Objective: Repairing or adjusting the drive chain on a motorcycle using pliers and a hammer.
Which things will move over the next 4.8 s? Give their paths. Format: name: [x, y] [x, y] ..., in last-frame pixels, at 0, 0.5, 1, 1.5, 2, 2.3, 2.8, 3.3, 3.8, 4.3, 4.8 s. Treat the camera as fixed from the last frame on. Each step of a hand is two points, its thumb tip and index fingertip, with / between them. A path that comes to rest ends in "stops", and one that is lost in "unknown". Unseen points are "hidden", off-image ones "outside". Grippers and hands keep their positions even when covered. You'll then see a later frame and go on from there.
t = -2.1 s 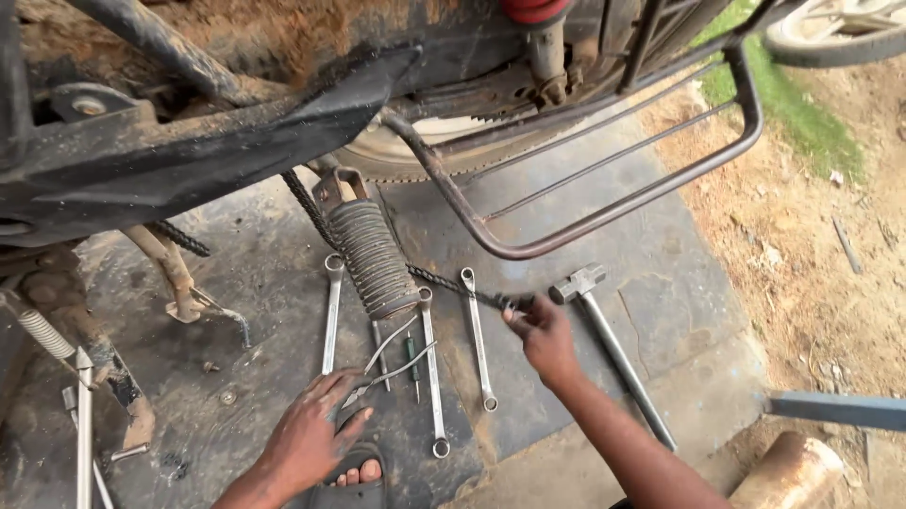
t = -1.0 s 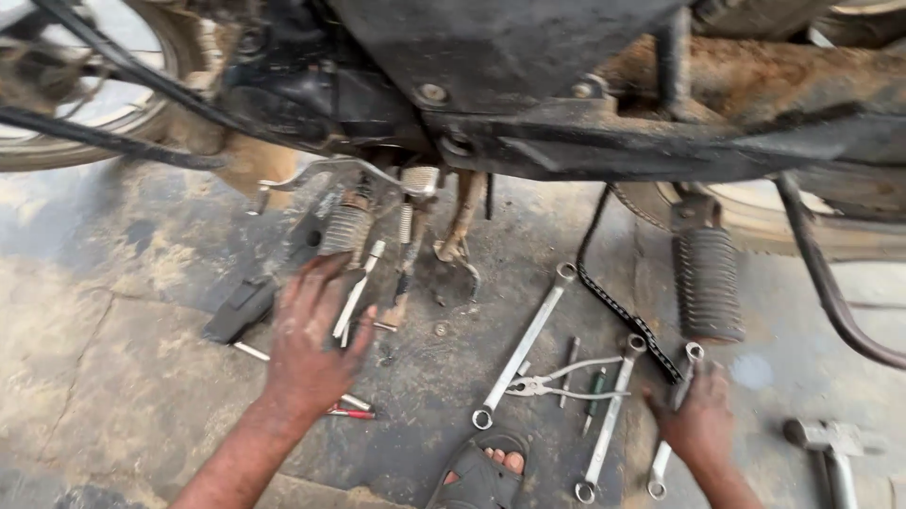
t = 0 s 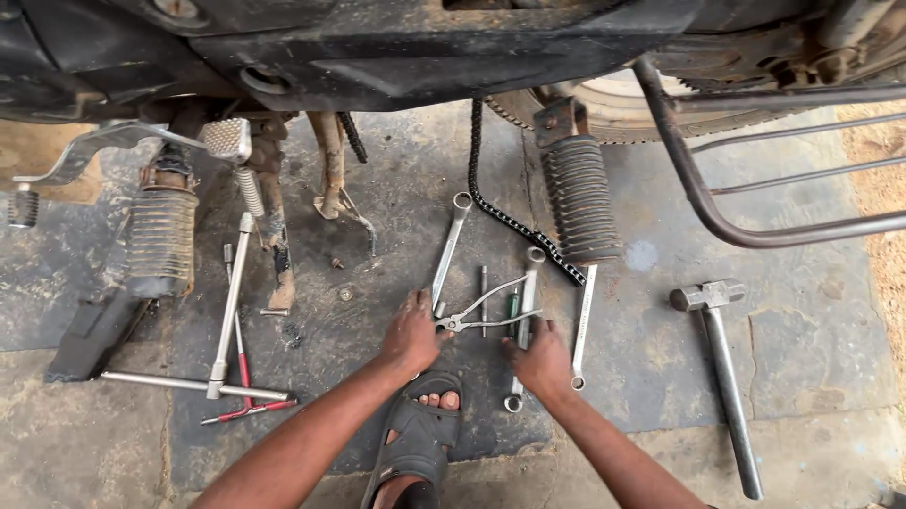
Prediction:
black drive chain: [493, 213] [493, 213] [486, 223] [517, 266] [462, 292] [457, 291] [450, 296] [449, 286] [449, 286] [449, 286] [457, 306]
metal pliers: [471, 317] [424, 326] [439, 305] [410, 314] stops
long ring spanner: [444, 269] [406, 284] [421, 270] [404, 280] stops
medium ring spanner: [524, 328] [447, 298] stops
short ring spanner: [583, 322] [583, 322] [583, 322] [583, 322] [583, 322] [583, 322] [583, 322] [583, 322] [583, 322] [583, 322] [683, 385]
left hand: [449, 332]/[421, 287] [403, 337]/[383, 297] [439, 326]/[424, 288] [561, 325]/[560, 287] [465, 351]/[474, 333] [454, 352]/[472, 329] [490, 382]/[494, 340] [348, 357]/[340, 339] [411, 316]/[412, 302] [475, 316]/[511, 292] [596, 303]/[601, 295]
right hand: [508, 341]/[531, 321] [491, 298]/[503, 275] [587, 280]/[598, 275] [664, 250]/[676, 242] [545, 303]/[554, 286] [512, 339]/[529, 322] [560, 263]/[577, 260] [634, 295]/[655, 287] [565, 335]/[574, 309] [561, 298]/[584, 290] [645, 380]/[657, 373]

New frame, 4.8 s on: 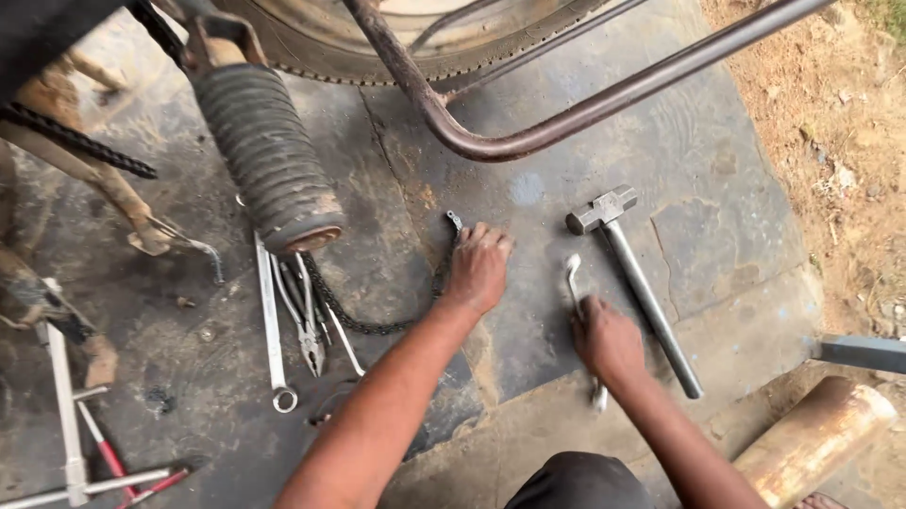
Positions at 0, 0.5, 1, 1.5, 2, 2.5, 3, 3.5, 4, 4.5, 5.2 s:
black drive chain: [340, 314] [330, 322] [336, 319] [333, 321] [332, 324] [333, 321] [329, 337] [324, 329] [331, 327] [337, 322] [332, 344]
steel hammer: [636, 277] [636, 277] [636, 277] [636, 277] [636, 277] [636, 277] [636, 277] [609, 293] [527, 291] [516, 294] [553, 285]
short ring spanner: [583, 325] [574, 382] stops
small metal socket: hidden [498, 254] [498, 275] hidden hidden hidden hidden hidden hidden hidden hidden
left hand: [500, 254]/[504, 243] [441, 283]/[418, 265] [467, 296]/[455, 288] [479, 299]/[468, 293] [469, 287]/[451, 281] [467, 274]/[445, 284] [463, 273]/[441, 287] [464, 270]/[447, 285] [471, 273]/[455, 290] [461, 288]/[460, 275] [459, 285]/[458, 285]
right hand: [576, 313]/[587, 302] [499, 261]/[498, 246] [501, 280]/[494, 258] [502, 295]/[467, 271] [504, 284]/[507, 271] [504, 285]/[506, 270] [554, 263]/[584, 233] [594, 263]/[598, 257] [516, 296]/[543, 301] [506, 297]/[536, 290] [540, 285]/[563, 284]

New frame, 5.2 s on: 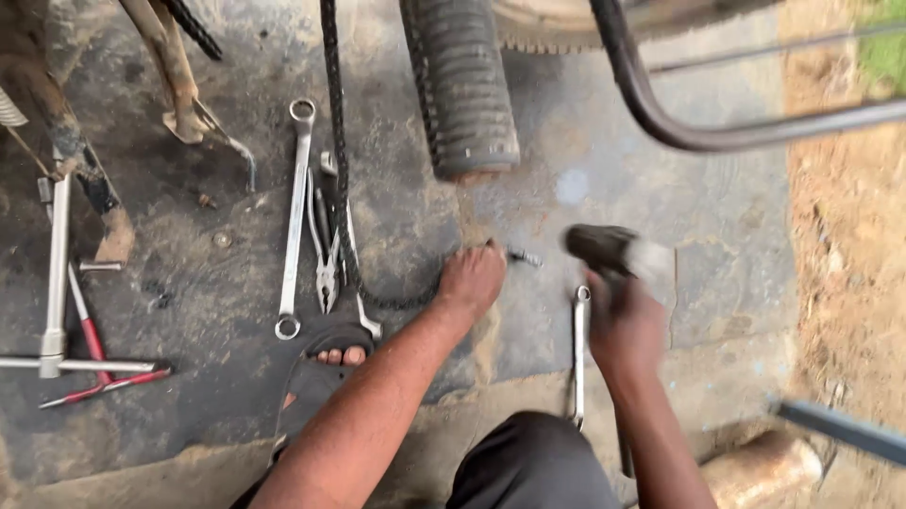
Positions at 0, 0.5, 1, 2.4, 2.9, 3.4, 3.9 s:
black drive chain: [351, 276] [355, 276] [354, 272] [355, 269] [353, 231] [355, 261] [363, 265]
steel hammer: [616, 280] [637, 282] [606, 287] [627, 280] stops
left hand: [490, 254]/[486, 254] [488, 256]/[483, 257] [484, 258]/[482, 253] [493, 259]/[489, 247] [436, 264]/[445, 242] [308, 192]/[300, 190] [321, 203]/[316, 201]
right hand: [595, 277]/[614, 282] [606, 274]/[614, 284] [573, 282]/[591, 296] [525, 276]/[537, 256] [523, 267]/[537, 260] [520, 267]/[533, 258] [519, 265]/[531, 254]

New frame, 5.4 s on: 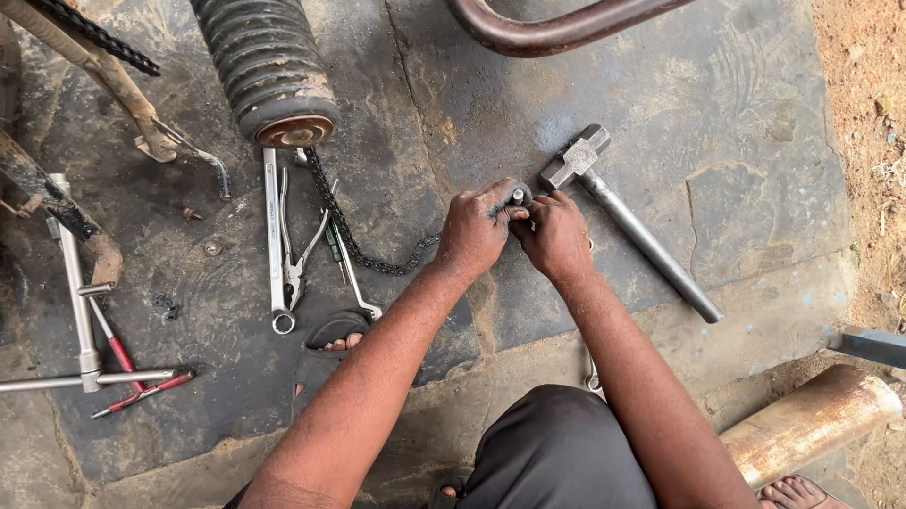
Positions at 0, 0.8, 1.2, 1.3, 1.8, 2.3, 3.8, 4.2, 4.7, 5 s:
black drive chain: [351, 249] [351, 251] [345, 249] [348, 251] [352, 256] [357, 258] [356, 256] [356, 229] [345, 256] [350, 258]
steel hammer: [624, 216] [624, 216] [602, 203] [599, 203] [645, 269] [619, 270] [641, 276] [682, 229] [634, 212] [629, 239]
steel punch: [518, 199] [527, 210] [512, 209] [514, 208] [503, 213] [511, 221] [519, 212] [501, 143] [394, 466] [394, 466]
left hand: [523, 209]/[519, 188] [522, 216]/[531, 196] [523, 219]/[534, 201] [522, 216]/[537, 201] [525, 222]/[540, 207] [525, 223]/[539, 207] [529, 213]/[542, 203] [539, 181]/[536, 167] [425, 352]/[424, 350] [252, 387]/[240, 376]
right hand: [512, 227]/[524, 222] [527, 228]/[545, 206] [585, 216]/[610, 197] [590, 220]/[604, 201] [616, 270]/[633, 254] [600, 272]/[620, 273] [607, 265]/[616, 285] [656, 224]/[672, 237] [581, 211]/[600, 188] [497, 248]/[511, 214]

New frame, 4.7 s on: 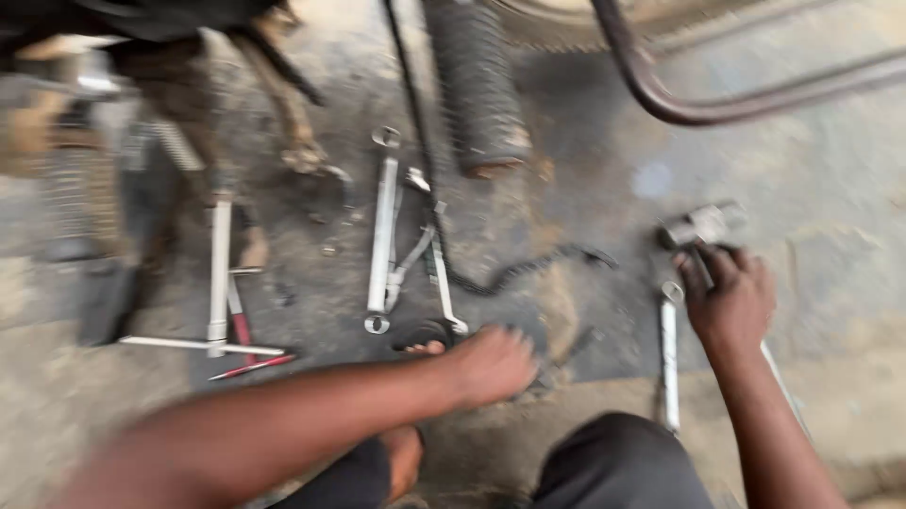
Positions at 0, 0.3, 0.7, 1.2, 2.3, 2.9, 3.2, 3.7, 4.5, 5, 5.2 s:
black drive chain: [447, 266] [451, 268] [452, 263] [455, 264] [451, 249] [447, 251] [445, 249] [446, 246] [442, 264] stops
steel hammer: [722, 280] [713, 306] [713, 306] [713, 306] [713, 306] [713, 306] [713, 306] [700, 322] [666, 316] [653, 321] [682, 323]
green-handled punch: [439, 260] [439, 260] [430, 262] [419, 264] [603, 229] [610, 243] [611, 251] [613, 250] [586, 263] [592, 263] [595, 264]
left hand: [500, 367]/[499, 365] [355, 357]/[346, 346] [444, 268]/[432, 262] [418, 278]/[413, 261] [606, 241]/[603, 223] [605, 254]/[609, 228] [601, 260]/[611, 238] [598, 255]/[615, 236] [587, 259]/[599, 243] [596, 264]/[608, 249] [590, 266]/[605, 250]
right hand: [672, 267]/[694, 250] [585, 286]/[603, 258] [592, 275]/[606, 255] [595, 267]/[607, 254] [591, 257]/[610, 262] [594, 262]/[614, 269] [620, 263]/[651, 255] [674, 297]/[683, 301] [648, 335]/[672, 315] [644, 340]/[669, 320] [657, 342]/[683, 326]

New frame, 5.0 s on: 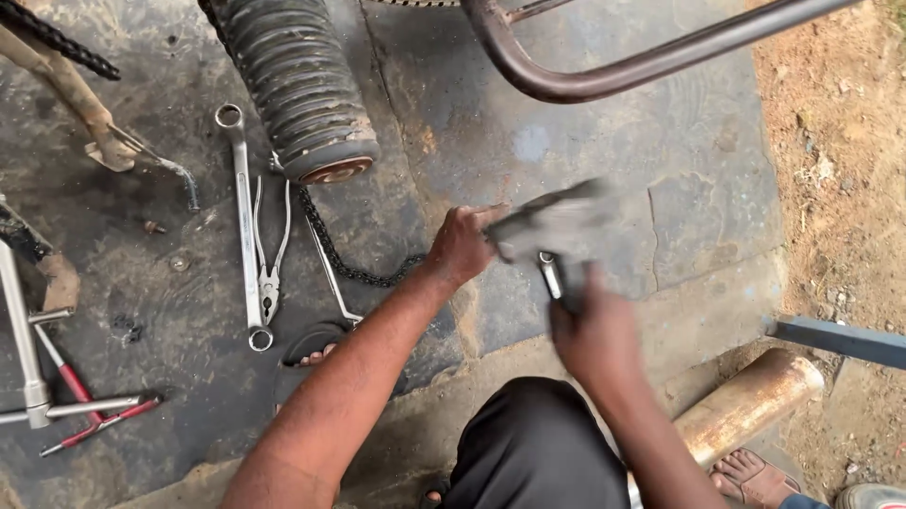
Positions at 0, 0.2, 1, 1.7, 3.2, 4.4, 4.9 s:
black drive chain: [334, 262] [334, 261] [335, 263] [342, 251] [335, 239] [321, 215] [320, 214]
steel hammer: [569, 280] [596, 277] [551, 276] [597, 242] [574, 232] stops
green-handled punch: [498, 229] [501, 229] [496, 219] [490, 207] hidden [175, 326] [175, 326]
left hand: [501, 227]/[510, 208] [496, 230]/[508, 211] [505, 229]/[507, 215] [498, 212]/[504, 191] [314, 309]/[315, 291] [473, 277]/[474, 255] [477, 275]/[478, 250]
right hand: [565, 303]/[584, 278] [578, 305]/[598, 281] [551, 309]/[568, 285] [584, 255]/[605, 246] [474, 275]/[479, 248] [474, 273]/[504, 277] [475, 282]/[495, 276]

